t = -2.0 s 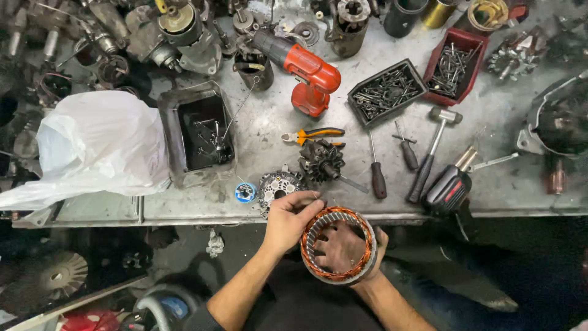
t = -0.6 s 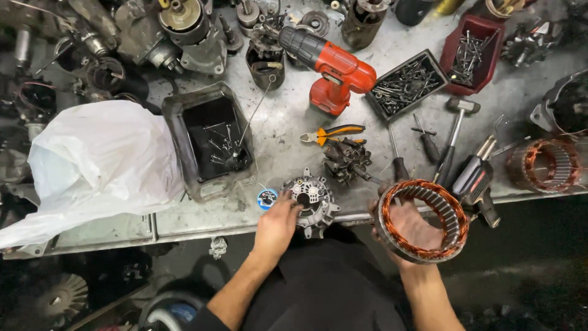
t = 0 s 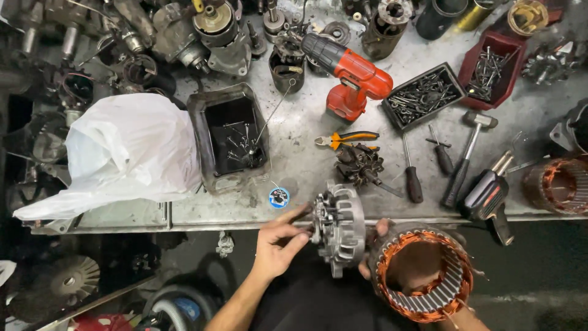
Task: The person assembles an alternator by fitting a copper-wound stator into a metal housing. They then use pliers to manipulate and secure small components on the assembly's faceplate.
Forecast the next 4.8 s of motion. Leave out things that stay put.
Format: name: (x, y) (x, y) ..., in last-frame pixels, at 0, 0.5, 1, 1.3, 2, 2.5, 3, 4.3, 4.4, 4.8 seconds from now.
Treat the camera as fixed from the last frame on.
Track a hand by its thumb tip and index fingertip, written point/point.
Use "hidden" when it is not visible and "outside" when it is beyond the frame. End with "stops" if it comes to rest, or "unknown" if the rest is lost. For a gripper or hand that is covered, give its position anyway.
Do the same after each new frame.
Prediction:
copper-wound stator ring: (423, 274) (397, 299) (421, 259) (428, 270) (422, 310) (423, 312) (392, 295) (331, 267) (339, 274) (345, 271)
aluminium alternator housing: (338, 228) (313, 257) (305, 257) (312, 253) (314, 257) (320, 257) (319, 255) (322, 258) (325, 259) (321, 256)
left hand: (304, 236)/(305, 235) (300, 210)/(324, 224) (277, 237)/(312, 207) (299, 228)/(308, 211) (302, 233)/(305, 217) (307, 232)/(315, 217) (294, 287)/(315, 215) (275, 307)/(312, 218) (276, 312)/(314, 216) (305, 312)/(310, 214)
right hand: (421, 219)/(374, 216) (446, 264)/(347, 267) (481, 240)/(422, 223) (480, 261)/(431, 231) (456, 281)/(395, 244) (397, 288)/(386, 262) (423, 297)/(414, 259) (361, 283)/(359, 222) (377, 282)/(364, 220) (389, 275)/(366, 219)

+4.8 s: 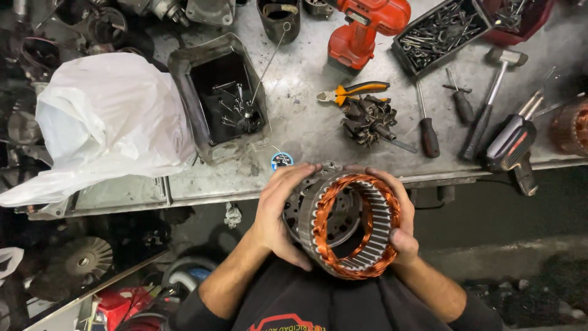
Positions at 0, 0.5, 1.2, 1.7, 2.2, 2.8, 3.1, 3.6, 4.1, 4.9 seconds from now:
copper-wound stator ring: (350, 225) (350, 221) (346, 218) (346, 221) (344, 218) (344, 220) (346, 218) (345, 216) (341, 217) (335, 210)
left hand: (309, 269)/(308, 167) (313, 268)/(320, 171) (315, 257)/(322, 171) (314, 256)/(324, 171) (314, 257)/(320, 170) (313, 265)/(316, 170) (314, 262)/(320, 172) (314, 259)/(318, 171) (310, 254)/(316, 170) (320, 254)/(312, 160)
right hand: (398, 227)/(372, 168) (391, 222)/(366, 167) (384, 222)/(363, 171) (384, 225)/(371, 179) (380, 223)/(368, 177) (377, 235)/(370, 177) (380, 227)/(373, 174) (378, 223)/(372, 176) (373, 220)/(366, 175) (366, 212)/(359, 176)

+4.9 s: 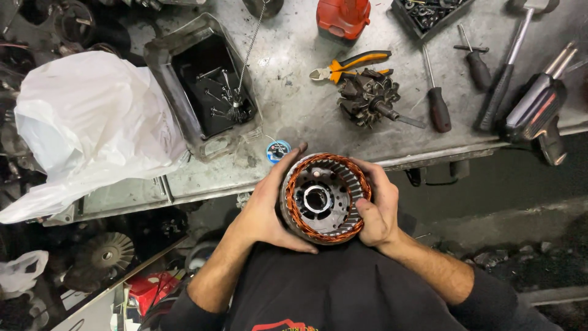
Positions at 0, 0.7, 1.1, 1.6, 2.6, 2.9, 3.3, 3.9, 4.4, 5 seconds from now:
copper-wound stator ring: (326, 200) (321, 204) (335, 229) (342, 227) (342, 224) (346, 225) (347, 227) (343, 221) (344, 219) (344, 215)
aluminium alternator housing: (320, 198) (317, 199) (327, 216) (330, 213) (331, 208) (334, 205) (338, 202) (337, 200) stops
left hand: (312, 246)/(297, 148) (298, 254)/(297, 149) (304, 282)/(307, 169) (315, 280)/(305, 181) (296, 252)/(302, 182) (300, 225)/(306, 180) (298, 228)/(310, 178) (301, 219)/(296, 190) (294, 212)/(296, 195) (293, 215)/(300, 189)
right hand: (360, 200)/(353, 160) (358, 215)/(338, 154) (373, 236)/(356, 171) (385, 226)/(363, 172) (384, 225)/(366, 172) (390, 226)/(370, 172) (393, 232)/(374, 172) (386, 225)/(372, 169) (387, 222)/(376, 167) (386, 222)/(377, 167)

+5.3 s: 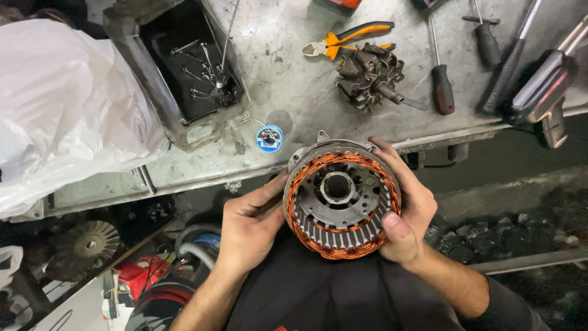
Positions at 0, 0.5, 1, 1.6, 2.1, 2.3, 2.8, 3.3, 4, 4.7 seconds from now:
copper-wound stator ring: (343, 204) (349, 208) (341, 213) (365, 205) (350, 210) (345, 212) (352, 214) (343, 212) (353, 203) (376, 194)
aluminium alternator housing: (337, 188) (340, 184) (331, 189) (339, 190) (336, 184) (336, 185) (341, 190) (338, 191) (344, 185) (327, 197)
left hand: (288, 204)/(287, 177) (275, 207)/(288, 177) (307, 188)/(300, 199) (293, 210)/(313, 142) (288, 186)/(297, 139) (287, 191)/(306, 139) (297, 182)/(290, 157) (286, 191)/(288, 175) (291, 228)/(298, 165) (316, 249)/(299, 155)
right hand: (390, 216)/(380, 152) (396, 224)/(391, 154) (385, 228)/(380, 158) (424, 211)/(400, 154) (406, 219)/(384, 152) (399, 222)/(381, 155) (408, 224)/(390, 155) (398, 219)/(380, 156) (406, 215)/(392, 151) (433, 191)/(399, 153)

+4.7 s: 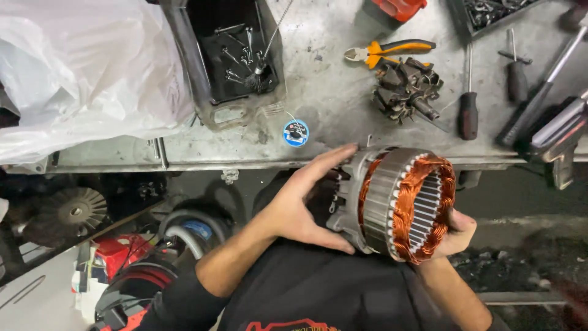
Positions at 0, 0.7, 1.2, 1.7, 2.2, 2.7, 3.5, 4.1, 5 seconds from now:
copper-wound stator ring: (407, 205) (418, 222) (404, 222) (395, 225) (388, 208) (337, 189) (321, 190) (321, 190) (314, 194)
aluminium alternator housing: (356, 200) (372, 220) (358, 223) (356, 228) (364, 209) (337, 235) (347, 217) (350, 217) (342, 219)
left hand: (346, 249)/(348, 153) (354, 279)/(358, 185) (348, 281)/(363, 193) (348, 286)/(361, 197) (308, 177)/(323, 140) (297, 206)/(328, 164) (316, 187)/(335, 189) (323, 196)/(337, 193) (330, 216)/(335, 194)
right hand: (458, 212)/(425, 171) (459, 200)/(447, 162) (396, 264)/(434, 165) (389, 272)/(420, 165) (417, 197)/(392, 171) (387, 282)/(374, 164) (326, 270)/(372, 170) (328, 258)/(372, 172) (354, 248)/(364, 171)

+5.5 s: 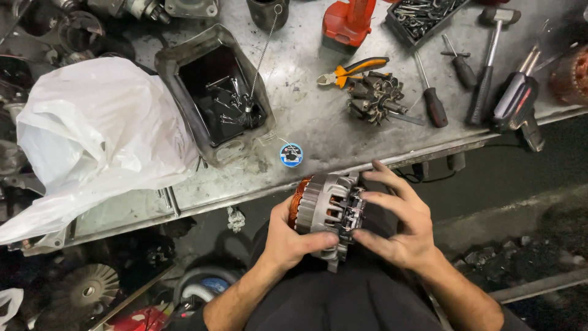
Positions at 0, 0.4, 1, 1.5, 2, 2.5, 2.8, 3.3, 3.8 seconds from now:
left hand: (334, 239)/(329, 201) (336, 238)/(332, 203) (314, 242)/(322, 202) (321, 243)/(326, 205) (321, 241)/(326, 205) (320, 238)/(325, 202) (318, 234)/(323, 201) (315, 232)/(321, 195) (304, 235)/(320, 187)
right hand: (355, 234)/(361, 193) (356, 235)/(365, 212) (368, 215)/(365, 199) (357, 231)/(357, 217) (359, 229)/(353, 211) (356, 228)/(356, 217) (355, 228)/(356, 217) (354, 234)/(359, 211) (364, 190)/(329, 178)

